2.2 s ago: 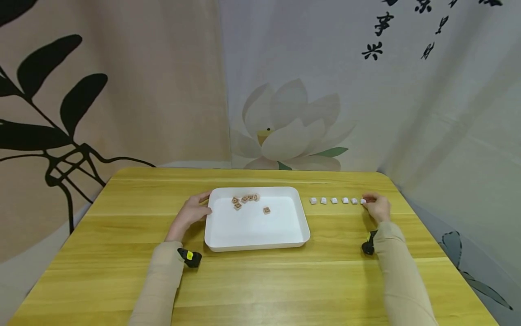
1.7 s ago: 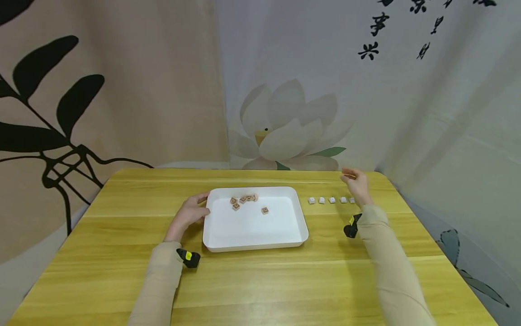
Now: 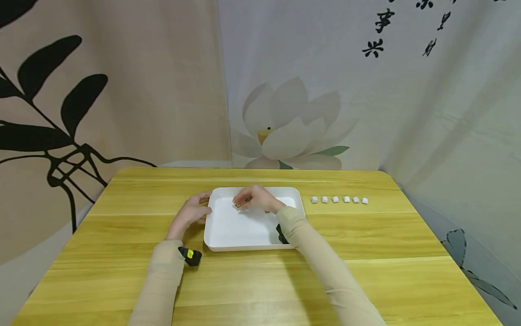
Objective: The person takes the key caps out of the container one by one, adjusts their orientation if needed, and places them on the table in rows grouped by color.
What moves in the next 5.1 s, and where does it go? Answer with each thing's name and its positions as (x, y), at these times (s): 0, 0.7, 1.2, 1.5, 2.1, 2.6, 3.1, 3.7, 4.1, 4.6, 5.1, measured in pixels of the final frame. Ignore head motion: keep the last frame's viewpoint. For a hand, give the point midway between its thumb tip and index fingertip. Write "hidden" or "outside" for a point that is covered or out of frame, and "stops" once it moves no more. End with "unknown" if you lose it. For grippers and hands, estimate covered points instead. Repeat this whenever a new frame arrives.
pink keycap: (238, 206) (240, 204) (255, 192) (275, 185) (308, 193) (317, 208) (318, 210) hidden hidden hidden hidden
pink keycap: (267, 212) (267, 212) (267, 212) (267, 212) (267, 212) (267, 212) (267, 212) (267, 212) (267, 211) (266, 209) (269, 199)
right hand: (232, 206) (235, 205) (251, 191) (269, 185) (302, 194) (312, 209) (313, 207) (267, 188) (258, 208) (259, 210) (263, 198)

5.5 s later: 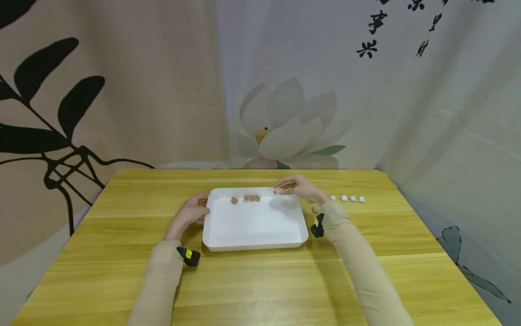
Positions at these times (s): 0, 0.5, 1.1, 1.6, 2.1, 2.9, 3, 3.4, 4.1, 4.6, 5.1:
pink keycap: (277, 191) (304, 192) (326, 206) stops
pink keycap: (234, 200) (234, 200) (234, 200) (234, 200) (234, 200) (234, 200) (234, 200) (234, 200) (239, 201) (255, 189) (274, 185)
right hand: (273, 190) (298, 193) (321, 205) (320, 209) (313, 197) (233, 192) (231, 195) (228, 201) (233, 203) (248, 190) (268, 185)

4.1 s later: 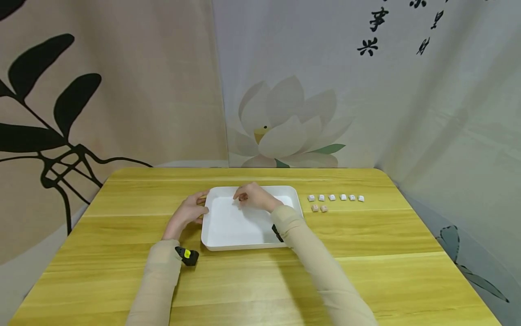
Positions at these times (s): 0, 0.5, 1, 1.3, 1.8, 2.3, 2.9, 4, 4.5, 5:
pink keycap: (238, 200) (254, 189) (274, 184) (281, 183) (291, 183) (320, 192) (335, 207) stops
right hand: (232, 202) (248, 190) (268, 184) (275, 183) (285, 183) (314, 191) (330, 206) (305, 178) (258, 187) (250, 198)

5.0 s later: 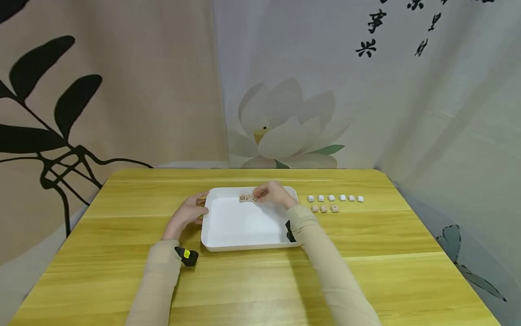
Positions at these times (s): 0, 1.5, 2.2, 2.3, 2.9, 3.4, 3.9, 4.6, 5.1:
pink keycap: (256, 197) (283, 186) (330, 194) (336, 195) (345, 208) stops
right hand: (250, 199) (276, 187) (323, 195) (329, 196) (339, 208) (339, 207) (323, 181) (249, 187) (244, 200)

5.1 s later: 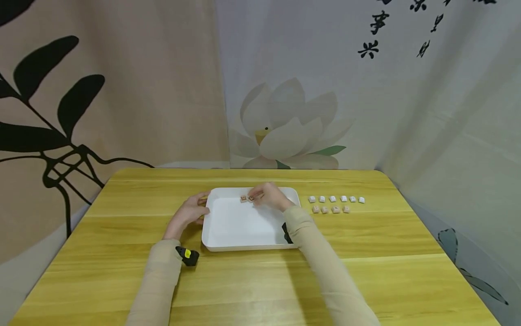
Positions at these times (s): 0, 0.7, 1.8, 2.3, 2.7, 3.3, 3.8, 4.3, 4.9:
pink keycap: (252, 198) (255, 198) (300, 186) (330, 193) (353, 202) (355, 209) stops
right hand: (246, 200) (249, 200) (293, 185) (324, 193) (346, 202) (349, 208) (349, 207) (316, 177) (242, 190)

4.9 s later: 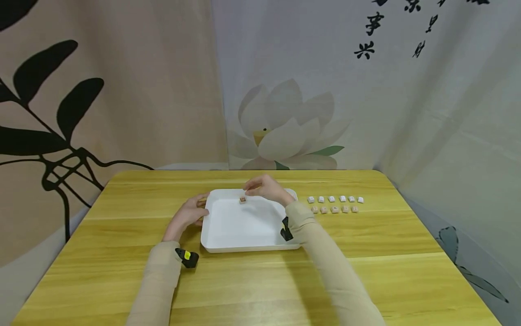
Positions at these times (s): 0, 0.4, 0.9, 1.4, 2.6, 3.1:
pink keycap: (243, 199) (242, 199) (238, 205) (237, 205) (288, 182) (333, 186)
right hand: (240, 191) (236, 198) (235, 207) (231, 205) (283, 182) (327, 185)

